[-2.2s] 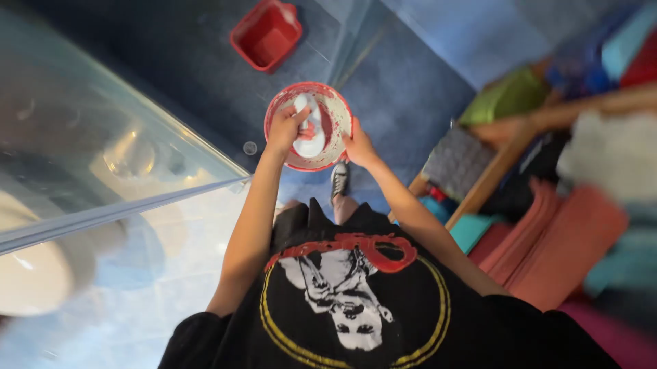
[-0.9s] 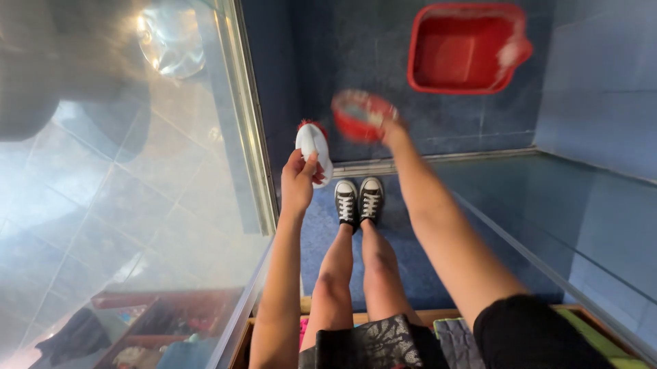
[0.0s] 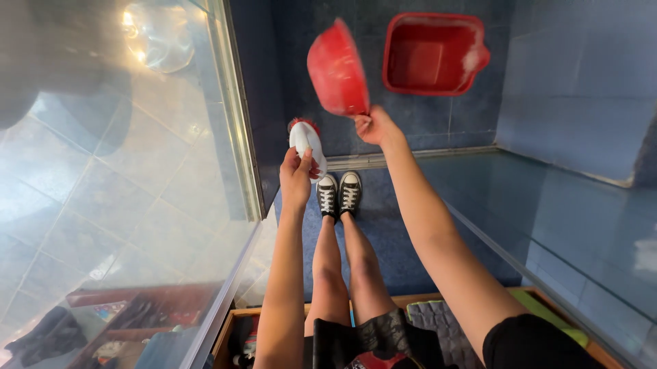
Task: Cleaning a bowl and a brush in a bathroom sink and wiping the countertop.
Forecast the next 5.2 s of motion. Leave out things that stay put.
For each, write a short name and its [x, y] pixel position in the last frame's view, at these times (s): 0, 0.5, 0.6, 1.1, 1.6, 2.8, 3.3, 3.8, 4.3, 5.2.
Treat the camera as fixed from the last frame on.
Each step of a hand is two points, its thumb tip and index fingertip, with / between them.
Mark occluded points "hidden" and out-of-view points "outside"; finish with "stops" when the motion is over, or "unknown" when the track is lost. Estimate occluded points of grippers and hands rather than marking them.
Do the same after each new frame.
round red bowl with white residue: [339, 70] [354, 62] [343, 74] [405, 99] [315, 261] outside outside outside outside outside
white scrub brush with red bristles: [307, 148] [295, 144] [295, 149] [304, 201] [297, 363] outside outside outside hidden outside
left hand: [306, 149]/[311, 150] [299, 147]/[303, 149] [297, 149]/[301, 150] [309, 194]/[309, 204] [306, 334]/[307, 325] outside outside outside unknown
right hand: [360, 109]/[362, 113] [344, 102]/[359, 106] [346, 110]/[359, 112] [412, 146]/[450, 126] [361, 283]/[363, 256] outside outside outside outside outside

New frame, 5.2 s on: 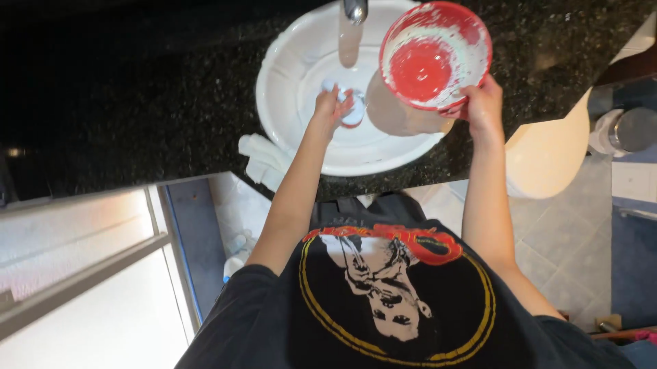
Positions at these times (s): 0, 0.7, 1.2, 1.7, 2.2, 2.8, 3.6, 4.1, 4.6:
round red bowl with white residue: [435, 56] [441, 44] [468, 37] [501, 44] [503, 57] [489, 73] stops
white scrub brush with red bristles: [344, 105] [340, 109] [352, 101] [352, 101] [352, 101] [352, 101] [355, 97] [368, 74] [364, 89]
left hand: [334, 84]/[337, 88] [333, 93]/[332, 108] unknown
right hand: [467, 86]/[471, 76] [481, 67]/[473, 52] [519, 55]/[505, 44] [546, 65]/[536, 48] [541, 87]/[537, 67] [526, 107]/[523, 86] [521, 105]/[519, 84] [519, 111]/[520, 85] [524, 106]/[526, 80]

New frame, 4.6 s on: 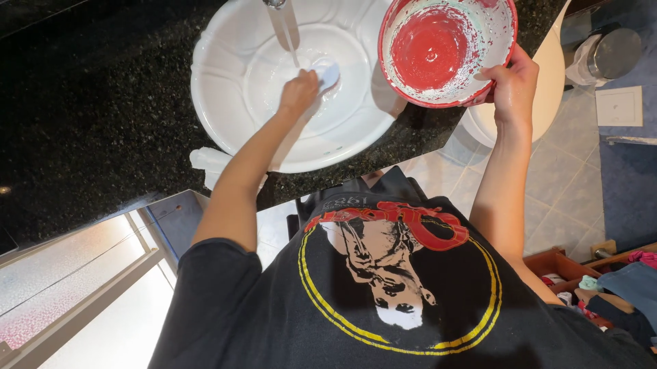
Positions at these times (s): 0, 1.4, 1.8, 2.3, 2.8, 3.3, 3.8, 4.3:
round red bowl with white residue: [447, 44] [444, 47] [443, 41] [437, 44] [379, 43] [307, 37] [289, 38] [298, 37]
white scrub brush with red bristles: [321, 79] [320, 59] [299, 96] [314, 60] [312, 100] [310, 103] [302, 113] [302, 113]
left hand: [312, 78]/[306, 81] [305, 59]/[298, 55] [285, 98]/[285, 87] [306, 59]/[291, 58] [309, 97]/[298, 92] [301, 119]/[284, 103] [291, 143]/[288, 141] [288, 143]/[289, 143]
right hand: [490, 74]/[489, 44] [487, 76]/[485, 45] [486, 72]/[485, 38] [484, 72]/[480, 42] [428, 62]/[420, 38] [352, 50]/[347, 19] [336, 49]/[328, 20] [343, 47]/[337, 17]

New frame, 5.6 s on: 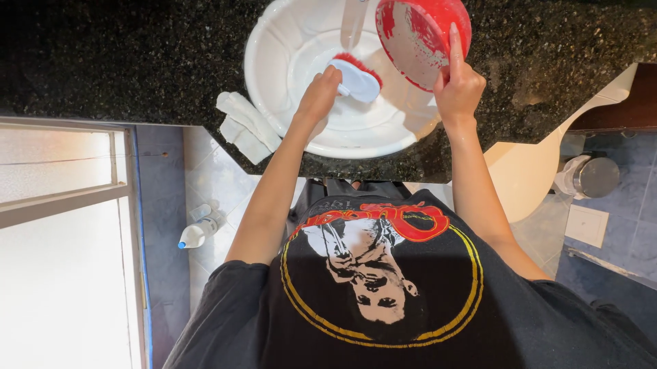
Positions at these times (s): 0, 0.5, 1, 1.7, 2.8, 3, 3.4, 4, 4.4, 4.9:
round red bowl with white residue: [423, 39] [427, 46] [397, 61] [362, 35] [390, 52] [382, 71] [370, 81] [394, 55] [363, 45] [375, 38]
white scrub brush with red bristles: [355, 79] [354, 76] [336, 82] [303, 60] [318, 83] [321, 63] [320, 63] [324, 62] [308, 60] [314, 55]
left hand: [334, 75]/[341, 84] [332, 91]/[334, 88] [324, 93]/[317, 86] [289, 77]/[284, 79] [301, 91]/[299, 84] [307, 79]/[301, 72] [305, 75]/[300, 67] [308, 73]/[302, 68] [291, 73]/[284, 66] [296, 68]/[288, 61]
right hand: [452, 66]/[455, 27] [455, 76]/[466, 35] [434, 76]/[437, 39] [388, 65]/[401, 39] [422, 77]/[435, 45] [417, 86]/[418, 51] [397, 81]/[386, 48] [430, 68]/[429, 31] [388, 75]/[396, 53] [401, 63]/[416, 37]

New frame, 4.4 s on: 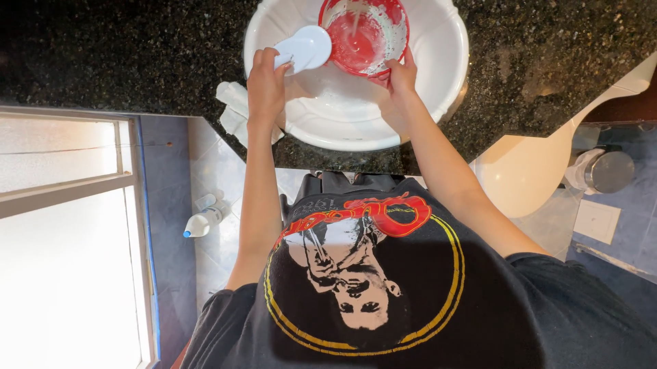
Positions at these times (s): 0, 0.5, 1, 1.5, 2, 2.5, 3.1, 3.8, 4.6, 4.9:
round red bowl with white residue: [363, 34] [376, 26] [406, 44] [343, 66] [385, 34] [363, 30] [377, 29] [384, 49] [386, 44] [380, 25]
white scrub brush with red bristles: [303, 50] [308, 46] [311, 39] [311, 45] [317, 43] [313, 44] [312, 39] [308, 34] [311, 36] [313, 40]
left hand: [286, 64]/[279, 57] [291, 59]/[282, 52] [288, 55]/[281, 50] [290, 56]/[283, 54] [297, 55]/[290, 52] [295, 57]/[287, 54] [292, 52]/[284, 46] [286, 51]/[278, 45] [290, 53]/[282, 46] [293, 56]/[285, 49]
right hand: [389, 66]/[398, 42] [403, 53]/[419, 25] [439, 65]/[445, 23] [381, 64]/[366, 24] [416, 47]/[417, 5] [389, 64]/[402, 38] [400, 62]/[418, 30] [412, 59]/[418, 19] [416, 57]/[417, 17] [411, 39]/[430, 14]

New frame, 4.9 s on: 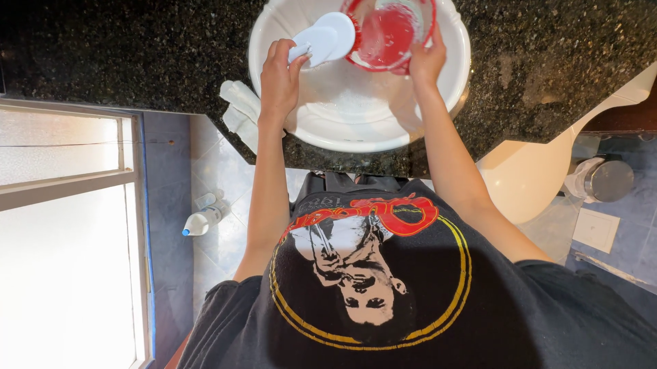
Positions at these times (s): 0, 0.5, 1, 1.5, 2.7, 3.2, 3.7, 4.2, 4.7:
round red bowl with white residue: [388, 28] [365, 34] [365, 80] [366, 93] [422, 52] [425, 56] [424, 47] stops
white scrub brush with red bristles: [323, 40] [323, 48] [330, 45] [311, 39] [327, 105] [327, 117] [335, 119] [328, 116] [332, 92]
left hand: [304, 55]/[296, 48] [306, 60]/[297, 53] [310, 58]/[303, 52] [296, 55]/[286, 48] [321, 94]/[315, 90] [314, 116]/[320, 103] [314, 113]/[327, 110] [318, 110]/[325, 112] [331, 102]/[328, 92]
right hand: [418, 42]/[438, 18] [396, 58]/[409, 30] [407, 78]/[404, 45] [407, 97]/[392, 67] [454, 64]/[469, 28] [458, 74]/[473, 35] [459, 66]/[473, 23] [466, 63]/[481, 22] [462, 72]/[477, 29]

